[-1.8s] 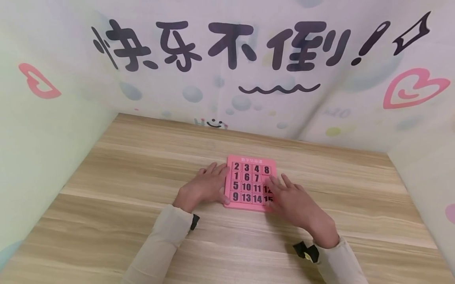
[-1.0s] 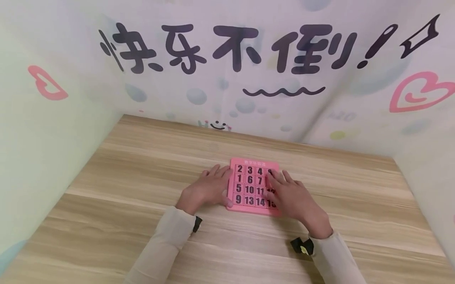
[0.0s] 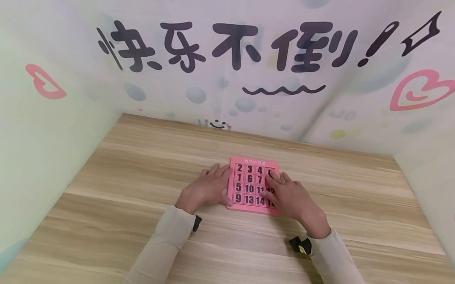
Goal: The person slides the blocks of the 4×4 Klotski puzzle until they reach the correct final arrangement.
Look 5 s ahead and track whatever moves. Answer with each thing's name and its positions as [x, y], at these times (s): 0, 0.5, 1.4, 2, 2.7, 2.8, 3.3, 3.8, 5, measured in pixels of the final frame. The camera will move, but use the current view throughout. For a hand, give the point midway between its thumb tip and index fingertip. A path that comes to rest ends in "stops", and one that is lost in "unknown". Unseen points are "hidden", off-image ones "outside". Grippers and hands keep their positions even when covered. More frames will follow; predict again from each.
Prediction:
pink number 4 tile: [260, 170] [260, 170] [260, 170] [260, 170] [260, 170] [260, 171] [262, 171] [264, 170] [271, 171]
right hand: [263, 184] [264, 187] [264, 192] [259, 180] [254, 181] [254, 181] [256, 179] [259, 180] [266, 180]

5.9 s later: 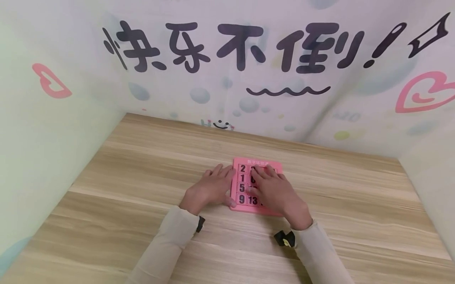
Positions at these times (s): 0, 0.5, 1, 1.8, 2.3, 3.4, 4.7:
pink number 3 tile: [253, 170] [256, 170] [258, 170] [261, 171] [263, 171] hidden [263, 171]
right hand: [248, 179] [250, 179] [252, 179] [256, 179] [258, 179] [241, 178] [243, 179]

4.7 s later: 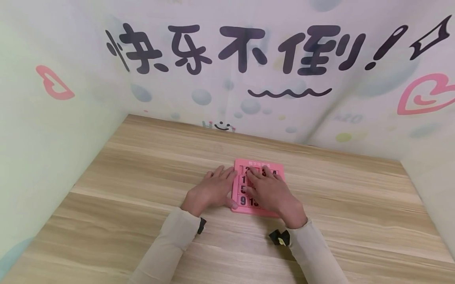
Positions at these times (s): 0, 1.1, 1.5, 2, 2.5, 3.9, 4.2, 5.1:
pink number 1 tile: [244, 180] [244, 180] [244, 180] [244, 180] [243, 180] [244, 174] stops

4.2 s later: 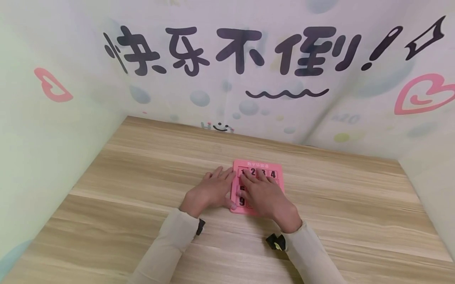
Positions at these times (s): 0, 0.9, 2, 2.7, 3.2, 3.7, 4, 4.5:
right hand: [237, 185] [238, 184] [238, 201] [240, 198] [239, 196] stops

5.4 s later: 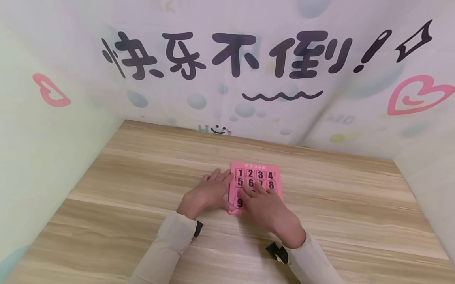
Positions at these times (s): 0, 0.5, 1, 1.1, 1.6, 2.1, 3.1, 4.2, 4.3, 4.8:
pink number 9 tile: [240, 203] [240, 203] [240, 202] [240, 201] [239, 200] [240, 199] [239, 197] [240, 192] stops
right hand: [238, 199] [236, 212] [237, 214] [238, 214] [240, 210] [241, 208] [239, 210] [239, 203] [240, 203] [260, 201]

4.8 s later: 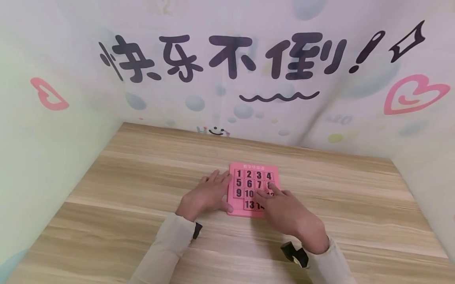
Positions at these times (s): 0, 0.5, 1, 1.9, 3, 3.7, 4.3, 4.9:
pink number 13 tile: [250, 205] [250, 205] [250, 205] [248, 204] [248, 204] [242, 204] [239, 204] [238, 204]
right hand: [258, 202] [258, 213] [255, 216] [255, 217] [253, 214] [242, 213] [238, 213] [246, 211]

